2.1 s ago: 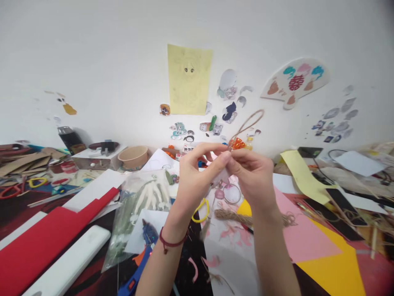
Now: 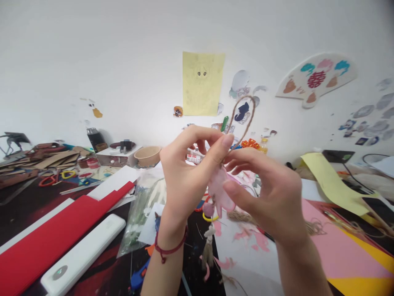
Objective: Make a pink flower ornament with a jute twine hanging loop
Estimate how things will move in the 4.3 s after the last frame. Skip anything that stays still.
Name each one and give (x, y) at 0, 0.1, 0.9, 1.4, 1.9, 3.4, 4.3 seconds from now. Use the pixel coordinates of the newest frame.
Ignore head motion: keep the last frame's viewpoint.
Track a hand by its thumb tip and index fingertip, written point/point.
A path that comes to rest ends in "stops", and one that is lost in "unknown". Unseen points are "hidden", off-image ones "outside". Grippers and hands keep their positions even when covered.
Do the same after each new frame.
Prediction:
pink flower ornament with twine loop: (219, 186) (219, 182) (225, 183) (227, 185) (234, 187) (233, 181) (228, 177)
left hand: (238, 136)/(229, 147) (239, 136)/(230, 148) (244, 145)/(237, 157) (242, 144)/(237, 160) (237, 142)/(240, 160) (234, 141)/(237, 152) (234, 143)/(231, 148)
right hand: (215, 182)/(221, 161) (216, 181)/(220, 161) (232, 164)/(228, 165) (232, 168)/(232, 167) (236, 164)/(236, 160) (234, 155)/(232, 158) (229, 158)/(232, 156)

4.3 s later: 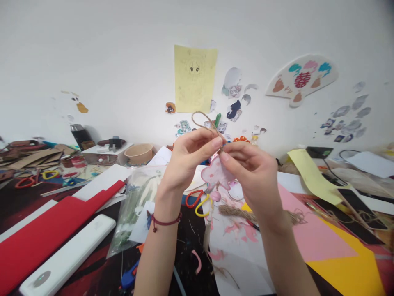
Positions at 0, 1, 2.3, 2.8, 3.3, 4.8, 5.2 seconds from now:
pink flower ornament with twine loop: (218, 173) (185, 210) (185, 218) (185, 218) (185, 217) (186, 217) (191, 217)
blue hot glue gun: (139, 260) (154, 244) hidden hidden (148, 281) (147, 273) (151, 256)
left hand: (224, 139)/(221, 145) (150, 261)/(141, 248) unknown
right hand: (219, 154)/(222, 153) (183, 196)/(185, 195) (186, 210)/(185, 208) (187, 210)/(185, 210) (188, 210)/(184, 212) (187, 211)/(184, 212) (192, 204)/(192, 204)

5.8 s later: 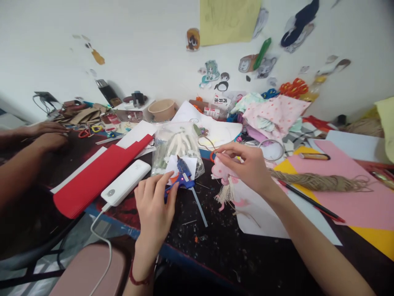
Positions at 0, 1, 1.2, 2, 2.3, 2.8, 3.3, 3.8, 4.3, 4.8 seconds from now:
pink flower ornament with twine loop: (223, 169) outside outside (391, 102) outside outside outside outside outside outside
left hand: (179, 184)/(175, 172) (361, 90)/(356, 102) (363, 82)/(369, 88) outside outside (385, 74)/outside (370, 82)/(390, 80) (377, 88)/(393, 90) (372, 94)/(390, 98) (391, 86)/outside
right hand: (219, 155)/(218, 154) outside/(377, 97) unknown

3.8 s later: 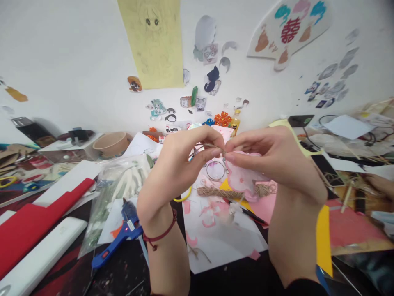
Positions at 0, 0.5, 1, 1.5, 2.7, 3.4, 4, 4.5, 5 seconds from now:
pink flower ornament with twine loop: (244, 176) (247, 179) (246, 177) (243, 171) (242, 171) (244, 171) (242, 170) stops
left hand: (219, 149)/(222, 153) (220, 152)/(223, 157) (220, 150)/(224, 159) (208, 142)/(221, 157) (211, 144)/(212, 153) (205, 147)/(225, 159) (197, 144)/(217, 158) (198, 144)/(218, 158) (200, 143)/(216, 155)
right hand: (225, 154)/(225, 157) (224, 160)/(225, 161) (220, 161)/(225, 164) (214, 157)/(234, 169) (214, 156)/(229, 167) (215, 155)/(235, 170) (213, 154)/(230, 169) stops

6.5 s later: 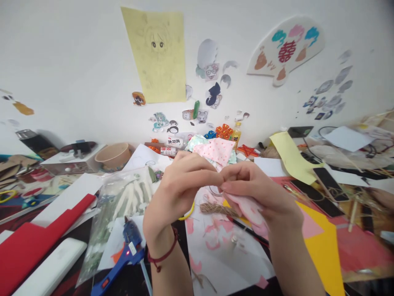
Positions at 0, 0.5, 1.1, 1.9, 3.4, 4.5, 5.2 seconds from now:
pink flower ornament with twine loop: (246, 206) (266, 240) (295, 291) (256, 236) (246, 230) (264, 237) (246, 223)
left hand: (204, 175)/(222, 192) (217, 199)/(229, 216) (237, 250)/(248, 257) (217, 192)/(229, 214) (220, 193)/(224, 211) (233, 201)/(234, 209) (233, 193)/(221, 189)
right hand: (216, 193)/(217, 188) (226, 221)/(227, 209) (239, 253)/(238, 238) (224, 211)/(231, 209) (218, 203)/(225, 203) (229, 203)/(233, 205) (225, 190)/(226, 194)

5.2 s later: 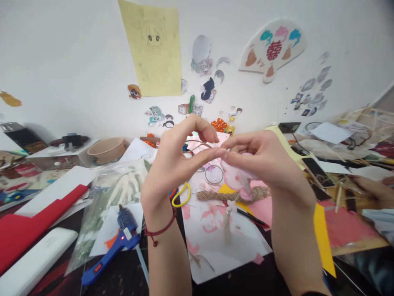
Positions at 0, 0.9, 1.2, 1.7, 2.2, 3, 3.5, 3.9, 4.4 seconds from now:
pink flower ornament with twine loop: (239, 177) (232, 175) (229, 171) (225, 170) (224, 167) (222, 164) stops
left hand: (227, 146)/(215, 145) (216, 139)/(217, 145) (217, 140)/(218, 140) (215, 139)/(217, 139) (213, 143)/(215, 142) (211, 139)/(215, 142) stops
right hand: (219, 155)/(220, 159) (219, 154)/(218, 158) (216, 151)/(214, 153) (215, 152)/(213, 156) (214, 151)/(213, 152) (217, 142)/(214, 144) (220, 141)/(217, 145) (219, 141)/(216, 141) (221, 141)/(218, 144)

